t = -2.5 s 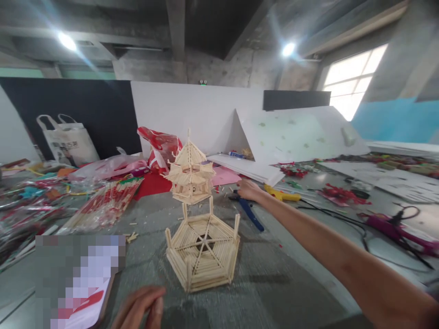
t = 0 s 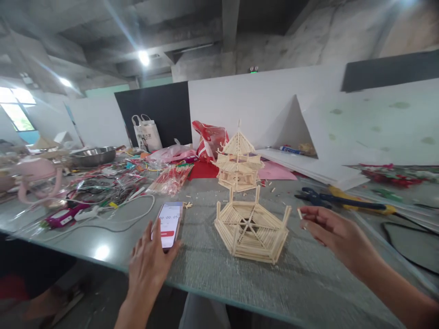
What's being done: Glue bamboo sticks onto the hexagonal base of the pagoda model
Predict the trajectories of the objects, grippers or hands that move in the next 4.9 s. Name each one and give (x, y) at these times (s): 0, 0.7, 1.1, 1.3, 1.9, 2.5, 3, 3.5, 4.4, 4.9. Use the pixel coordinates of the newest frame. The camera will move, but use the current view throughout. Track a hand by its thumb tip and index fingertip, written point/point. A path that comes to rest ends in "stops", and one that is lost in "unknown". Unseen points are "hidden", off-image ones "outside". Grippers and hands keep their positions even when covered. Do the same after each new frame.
short bamboo stick: (300, 215) (262, 238) (253, 223) (262, 202) (250, 202) (248, 204) (242, 221) (234, 217) (236, 222) (241, 234)
short bamboo stick piece: hidden hidden hidden hidden (238, 213) (229, 208) (234, 219) (231, 218) (233, 224) (238, 234)
smartphone: (169, 226) (160, 226) stops
left hand: (173, 239)/(156, 220) (180, 203)/(178, 203) (196, 195)/(194, 191) (198, 188)/(196, 189) (242, 210)/(242, 212) (233, 213)/(230, 206) (235, 222)/(236, 222) (236, 224)/(234, 221) (238, 226)/(233, 222) (244, 229)/(238, 225)
right hand: (299, 221)/(298, 213) (269, 251)/(260, 238) (260, 234)/(251, 223) (265, 211)/(257, 204) (250, 205)/(249, 210) (245, 209)/(246, 212) (239, 214)/(241, 216) (235, 212)/(236, 218) (230, 217)/(233, 220) (242, 230)/(243, 232)

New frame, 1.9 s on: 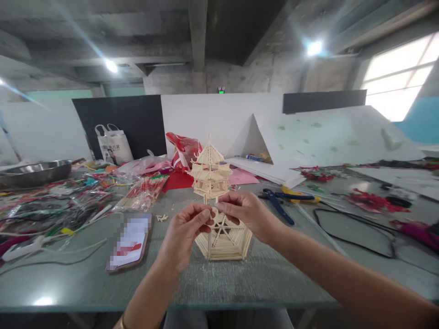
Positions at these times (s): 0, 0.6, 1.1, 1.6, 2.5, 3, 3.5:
short bamboo stick: (217, 203) (216, 205) (211, 220) (205, 218) (207, 223) (211, 233) (213, 232)
short bamboo stick piece: (208, 214) (201, 211) (205, 220) (203, 220) (205, 225) (209, 234) (210, 233)
left hand: (211, 211)/(211, 213) (204, 215)/(202, 210) (205, 222)/(207, 223) (206, 224)/(205, 222) (208, 226)/(205, 224) (213, 227)/(209, 226) (212, 231)/(213, 235)
right hand: (217, 206)/(217, 210) (214, 210)/(215, 213) (208, 214)/(211, 216) (205, 213)/(206, 219) (201, 218)/(205, 222) (211, 229)/(213, 230) (213, 228)/(214, 228)

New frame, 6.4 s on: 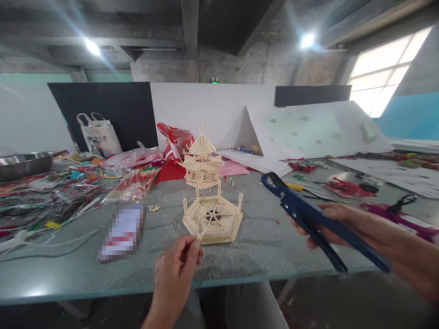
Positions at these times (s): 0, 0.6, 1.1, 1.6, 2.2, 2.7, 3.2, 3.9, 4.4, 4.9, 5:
blue-handled cutters: (309, 218) (299, 248) (301, 243) (296, 240) (295, 235) (294, 222) (278, 183) (256, 171) (247, 177) stops
short bamboo stick: (201, 235) (226, 219) (248, 205) (241, 203) (240, 199) hidden hidden hidden hidden hidden hidden
left hand: (201, 243)/(201, 246) (235, 220)/(235, 219) (245, 216)/(246, 216) (238, 210)/(240, 212) (237, 205)/(237, 209) (238, 197)/(237, 202) (237, 168)/(233, 171) (227, 156)/(224, 157) (230, 167)/(226, 163) stops
right hand: (315, 210)/(299, 220) (302, 268)/(287, 259) (301, 261)/(287, 254) (291, 252)/(289, 252) (290, 250)/(290, 250) (287, 236)/(290, 239) (258, 192)/(276, 198) (238, 172)/(251, 180) (233, 183)/(246, 185) stops

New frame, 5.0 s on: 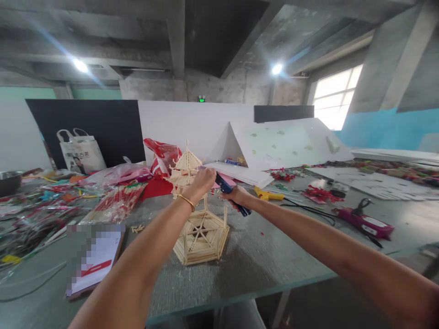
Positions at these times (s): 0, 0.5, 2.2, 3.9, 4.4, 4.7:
left hand: (216, 179)/(213, 175) (216, 180)/(213, 175) (142, 211)/(139, 216) (162, 262)/(162, 253) unknown
right hand: (218, 195)/(229, 199) (217, 196)/(229, 201) (226, 195)/(237, 192) (219, 193)/(220, 192) (214, 193)/(215, 190) (216, 195)/(217, 193)

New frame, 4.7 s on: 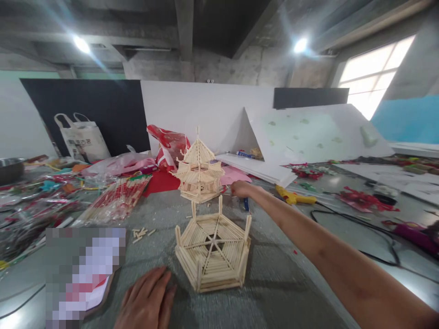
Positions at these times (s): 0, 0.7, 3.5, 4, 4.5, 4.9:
blue-handled cutters: (248, 197) (248, 197) (248, 197) (250, 192) (256, 193) (256, 193)

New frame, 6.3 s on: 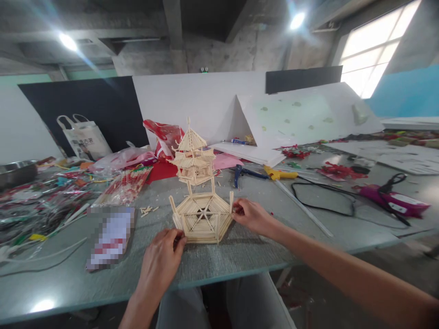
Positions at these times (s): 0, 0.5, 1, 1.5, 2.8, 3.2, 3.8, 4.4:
left hand: (182, 238)/(182, 238) (176, 231)/(175, 227) (178, 223)/(180, 222) (177, 209)/(177, 215) (154, 209)/(156, 211) (164, 205)/(162, 208) (179, 246)/(181, 242) (179, 245)/(182, 242)
right hand: (233, 214)/(232, 210) (233, 200)/(232, 199) (227, 196)/(227, 197) (231, 200)/(231, 201) (244, 181)/(242, 177) (244, 192)/(239, 188) (237, 223)/(230, 219) (237, 191)/(232, 190)

